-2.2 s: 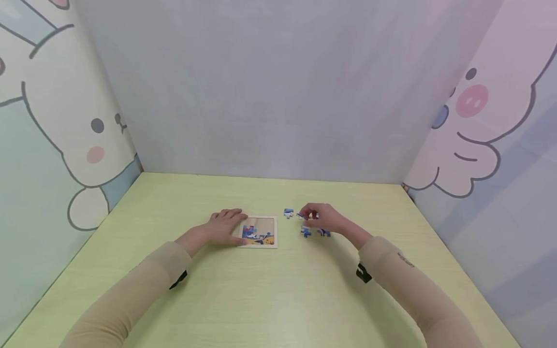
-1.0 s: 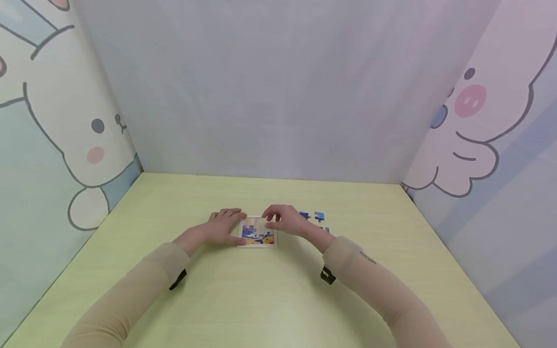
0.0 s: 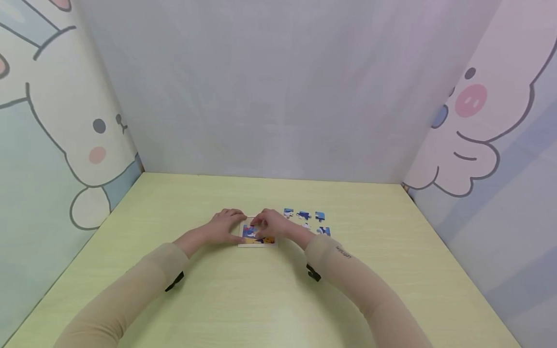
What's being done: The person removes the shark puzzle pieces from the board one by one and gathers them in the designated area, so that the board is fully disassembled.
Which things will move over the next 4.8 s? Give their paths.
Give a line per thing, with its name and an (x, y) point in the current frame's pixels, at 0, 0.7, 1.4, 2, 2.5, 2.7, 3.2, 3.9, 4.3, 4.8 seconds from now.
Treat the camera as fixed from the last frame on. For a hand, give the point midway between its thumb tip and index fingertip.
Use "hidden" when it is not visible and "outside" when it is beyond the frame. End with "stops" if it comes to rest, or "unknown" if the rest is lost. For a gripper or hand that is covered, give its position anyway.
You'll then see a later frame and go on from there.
purple and blue puzzle piece: (249, 230) (249, 230) (251, 228) (271, 222) (286, 226) (289, 227) (290, 228) hidden hidden hidden
right hand: (251, 233) (252, 231) (254, 225) (274, 221) (290, 225) (291, 227) (292, 226) (279, 230) (269, 235) (267, 240)

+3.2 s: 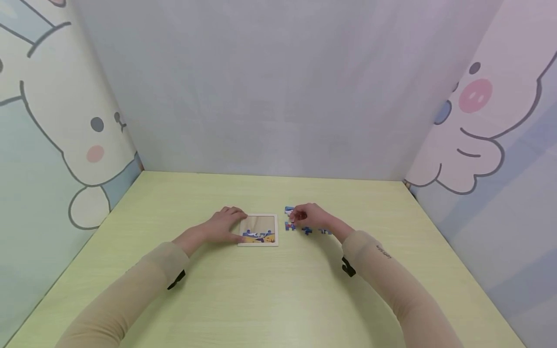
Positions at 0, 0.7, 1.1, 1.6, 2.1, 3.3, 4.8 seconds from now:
orange and blue corner puzzle piece: (270, 238) (270, 238) (270, 238) (269, 238) (270, 238) (273, 232) (328, 244)
right hand: (293, 224) (280, 228) (270, 234) (268, 239) (268, 238) (273, 229) (330, 243)

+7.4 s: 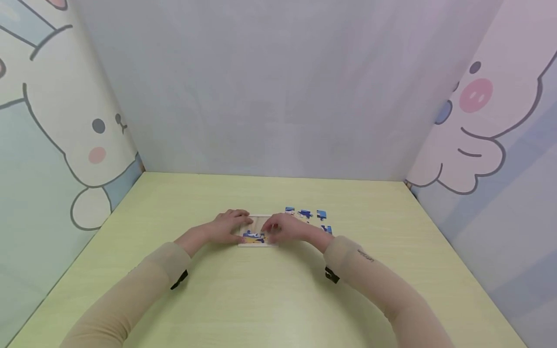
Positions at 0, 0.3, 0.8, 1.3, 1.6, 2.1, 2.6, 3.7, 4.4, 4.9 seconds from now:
blue, white and yellow edge puzzle piece: (259, 238) (259, 238) (259, 238) (258, 237) (259, 236) (273, 235) (294, 236) (308, 244) stops
right hand: (264, 239) (262, 240) (261, 239) (261, 237) (262, 235) (276, 235) (298, 238) (313, 244) (297, 229) (272, 229)

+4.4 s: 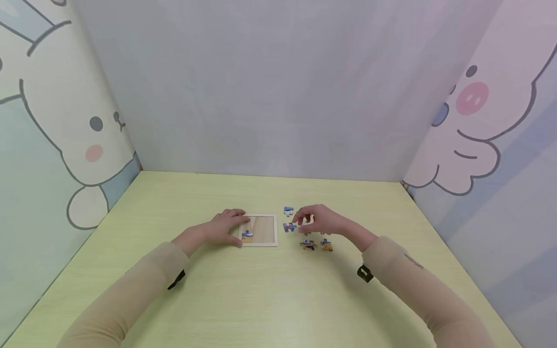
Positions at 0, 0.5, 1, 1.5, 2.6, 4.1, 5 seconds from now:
yellow and blue corner puzzle piece: (247, 236) (247, 236) (247, 236) (247, 236) (247, 236) (259, 236) (287, 240)
right hand: (296, 229) (272, 228) (255, 234) (251, 238) (249, 236) (260, 234) (288, 238)

